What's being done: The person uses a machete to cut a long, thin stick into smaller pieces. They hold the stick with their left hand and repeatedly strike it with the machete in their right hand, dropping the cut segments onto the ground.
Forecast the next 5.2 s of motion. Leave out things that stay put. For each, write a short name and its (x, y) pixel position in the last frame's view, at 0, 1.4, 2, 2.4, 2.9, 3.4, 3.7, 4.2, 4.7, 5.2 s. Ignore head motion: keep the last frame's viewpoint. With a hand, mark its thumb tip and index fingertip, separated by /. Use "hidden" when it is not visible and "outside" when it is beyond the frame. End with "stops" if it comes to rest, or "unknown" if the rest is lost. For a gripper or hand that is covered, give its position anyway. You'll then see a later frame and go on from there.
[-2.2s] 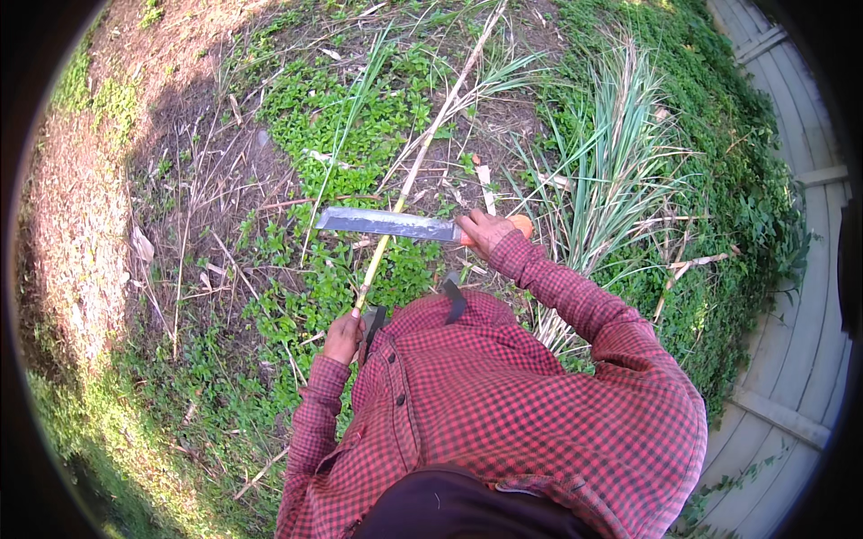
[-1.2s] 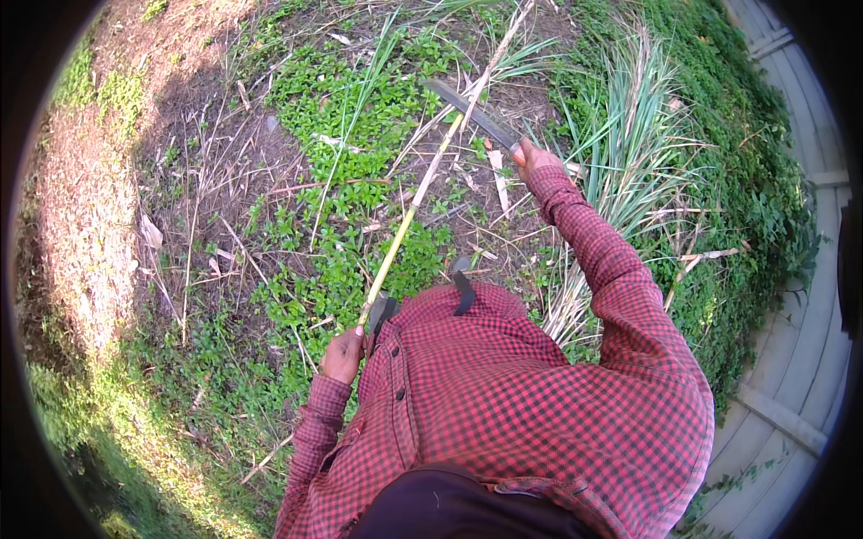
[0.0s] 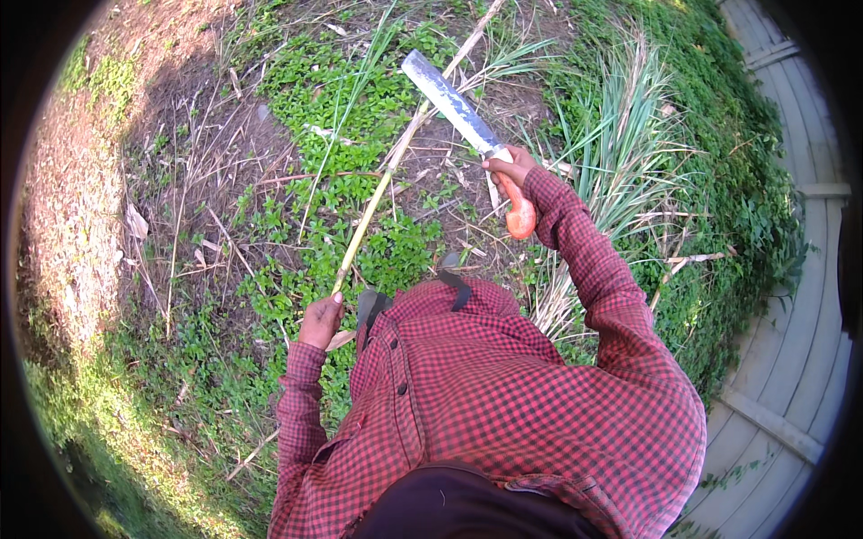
machete with orange handle: (473, 128) (444, 161) (435, 182) (448, 176) (465, 161) (476, 151) (464, 154) (485, 89) (473, 87) (575, 49)
long thin cane stalk: (399, 155) (470, 96) (463, 91) (474, 100) (493, 98) (484, 97) (479, 86) (495, 77) (499, 58) (466, 91)
left hand: (338, 295)/(337, 319) (364, 262)/(369, 278) (362, 261)/(360, 277) (362, 264)/(351, 269) (371, 253)/(357, 258) (369, 253)/(358, 255) (369, 258)/(359, 260) (369, 288)/(370, 301) (402, 217)/(414, 221) (406, 224)/(405, 228)
right hand: (484, 162)/(488, 160) (460, 203)/(464, 197) (456, 218)/(458, 213) (459, 210)/(463, 207) (468, 194)/(472, 193) (472, 187)/(477, 187) (470, 193)/(474, 189) (470, 133)/(480, 125) (449, 140)/(469, 125) (556, 91)/(566, 88)

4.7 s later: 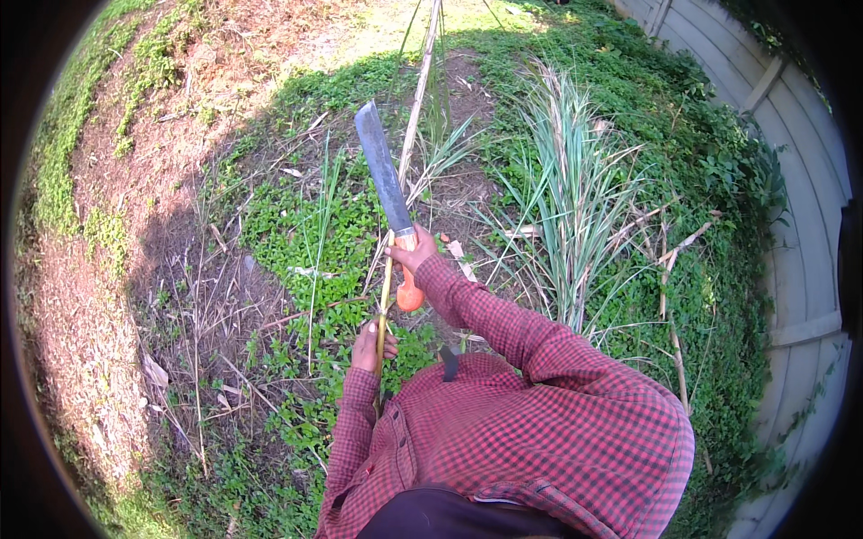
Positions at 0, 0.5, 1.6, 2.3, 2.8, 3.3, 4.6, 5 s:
machete with orange handle: (391, 198) (450, 130) (427, 240) (473, 165) (479, 151) (481, 132) (504, 77) (479, 96)
long thin cane stalk: (405, 164) (390, 203) (406, 222) (424, 214) (418, 192) (421, 181) (439, 188) (434, 171)
left hand: (374, 324)/(387, 325) (379, 329)/(381, 333) (393, 338)/(396, 342) (391, 343)/(398, 357) (389, 341)/(396, 354) (388, 337)/(394, 352) (390, 356)/(396, 375) (387, 348)/(392, 370)
right hand: (387, 249)/(400, 231) (449, 173)/(459, 166) (448, 268)/(450, 256) (476, 189)/(486, 189) (472, 178)/(479, 181) (477, 159)/(483, 162) (509, 102)/(517, 109) (496, 116)/(502, 121)

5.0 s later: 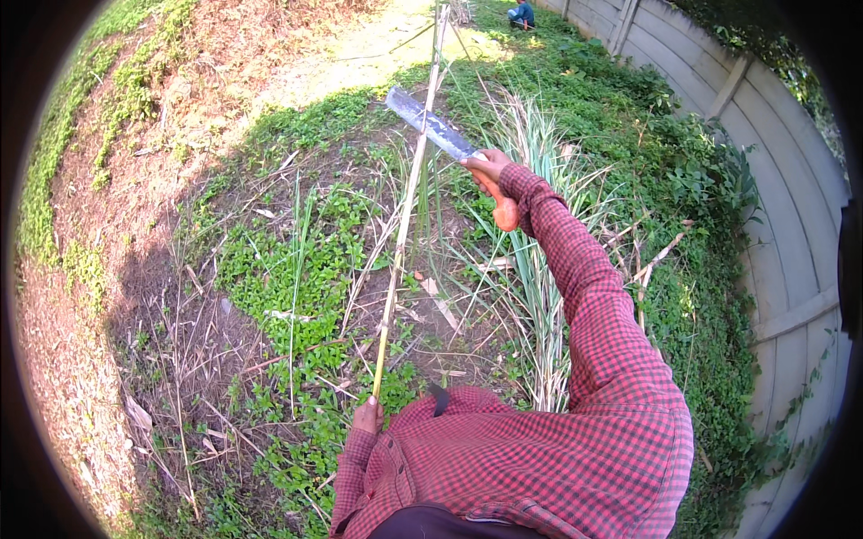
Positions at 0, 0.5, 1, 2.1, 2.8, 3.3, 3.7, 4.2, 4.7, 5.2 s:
machete with orange handle: (448, 139) (451, 152) (474, 165) (530, 399) (460, 452) (452, 469) (461, 486) (510, 472) (550, 430) (547, 432)
long thin cane stalk: (406, 216) (411, 225) (432, 236) (333, 253) (431, 197) (524, 232) (552, 295) (562, 330) (555, 333) (551, 335)
left hand: (371, 394)/(377, 414) (365, 408)/(372, 423) (375, 414)/(380, 432) (308, 307)/(310, 324) (342, 244)/(334, 259) (428, 251)/(412, 257) (477, 297)/(463, 300) (520, 326)/(507, 327) (514, 325)/(503, 326) (516, 333)/(506, 333)
right hand: (465, 159)/(472, 163) (464, 166)/(470, 171) (487, 189)/(492, 193) (520, 414)/(526, 417) (440, 461)/(445, 466) (422, 470)/(423, 483) (433, 481)/(430, 493) (488, 464)/(484, 475) (534, 433)/(540, 443) (532, 433)/(539, 442)

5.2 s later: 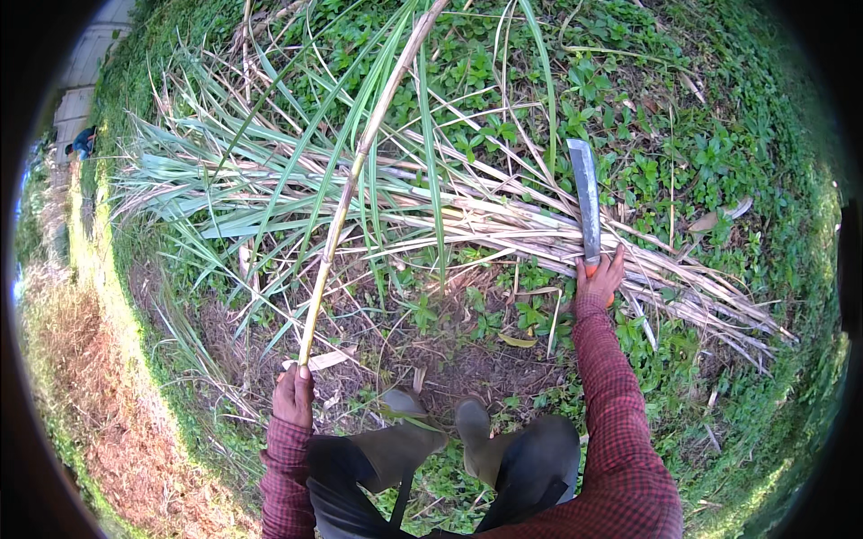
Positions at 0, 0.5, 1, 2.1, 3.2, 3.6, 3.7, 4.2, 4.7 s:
machete with orange handle: (591, 226) (588, 222) (593, 219) (408, 223) (388, 287) (378, 306) (364, 346) (370, 302) (351, 318)
long thin cane stalk: (337, 226) (364, 224) (350, 272) (323, 359) (321, 380) (320, 382) (317, 384) (321, 378) (313, 394)
left hand: (303, 367)/(309, 380) (326, 369)/(327, 376) (314, 437)/(317, 431) (311, 451)/(311, 448) (319, 433)/(314, 436) (316, 428)/(311, 429) (315, 430)/(311, 429) (315, 427)/(317, 417) (311, 420)/(321, 431)
right hand: (581, 261)/(605, 254) (582, 261)/(605, 256) (587, 266)/(608, 258) (408, 251)/(426, 247) (392, 315)/(407, 307) (382, 335)/(395, 323) (379, 362)/(392, 343) (381, 329)/(394, 318) (372, 343)/(387, 332)

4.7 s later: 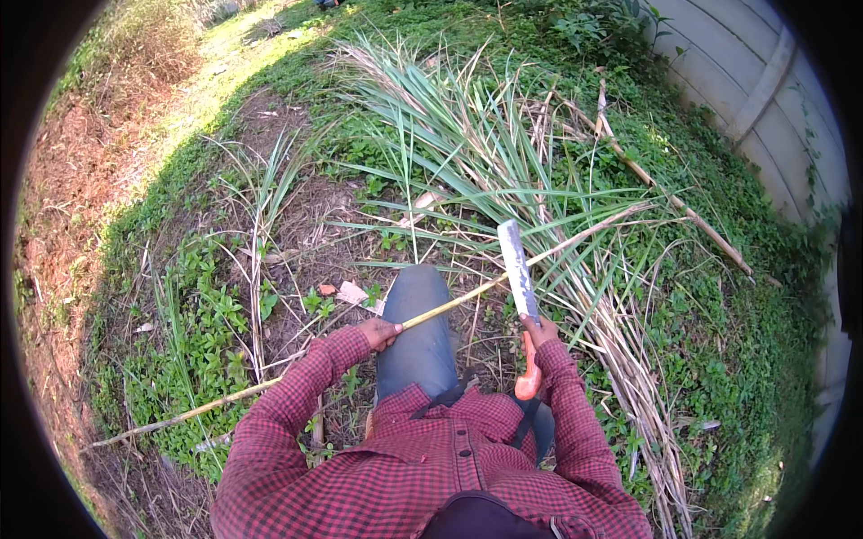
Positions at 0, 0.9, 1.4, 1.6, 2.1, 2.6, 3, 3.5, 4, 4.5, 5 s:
machete with orange handle: (523, 294) (525, 293) (503, 312) (554, 294) (513, 316) (496, 322) (536, 299) (525, 309) (512, 312) (551, 295) (555, 299)
left hand: (404, 325)/(388, 344) (338, 357)/(326, 353) (356, 350)/(339, 350) (374, 347)/(356, 346) (379, 338)/(364, 352) (348, 358)/(339, 369) (392, 341)/(379, 340) (350, 353)/(337, 348) (351, 354)/(338, 349) (367, 352)/(357, 348) (374, 346)/(368, 345)
right hand: (525, 317)/(525, 324) (527, 312)/(529, 314) (513, 327)/(515, 330) (538, 312)/(536, 320) (512, 333)/(515, 337) (506, 338)/(508, 337) (527, 315)/(528, 322) (529, 327)/(531, 331) (520, 327)/(522, 331) (547, 312)/(545, 318) (542, 316)/(541, 322)

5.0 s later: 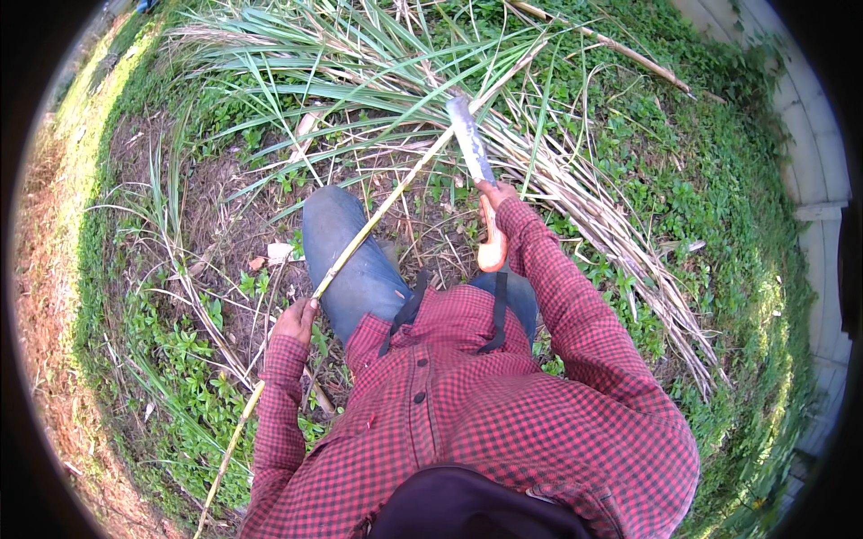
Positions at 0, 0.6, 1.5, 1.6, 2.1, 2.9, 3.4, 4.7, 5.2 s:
machete with orange handle: (477, 163) (521, 133) (481, 144) (440, 198) (458, 170) (435, 199) (493, 122) (438, 194) (448, 186)
long thin cane stalk: (364, 230) (364, 215) (362, 223) (359, 230) (359, 230) (354, 233) (340, 224) (347, 231) (344, 240)
left hand: (312, 303)/(309, 304) (290, 342)/(281, 339) (302, 327)/(293, 327) (312, 313)/(303, 315) (317, 298)/(309, 297) (294, 329)/(285, 330) (278, 336)/(274, 334) (291, 318)/(282, 324) (305, 308)/(292, 309)
right hand: (470, 186)/(473, 193) (518, 147)/(519, 157) (475, 167)/(480, 173) (456, 205)/(460, 209) (464, 191)/(466, 191) (449, 216)/(452, 217) (494, 134)/(499, 142) (445, 211)/(448, 212) (458, 209)/(462, 210)

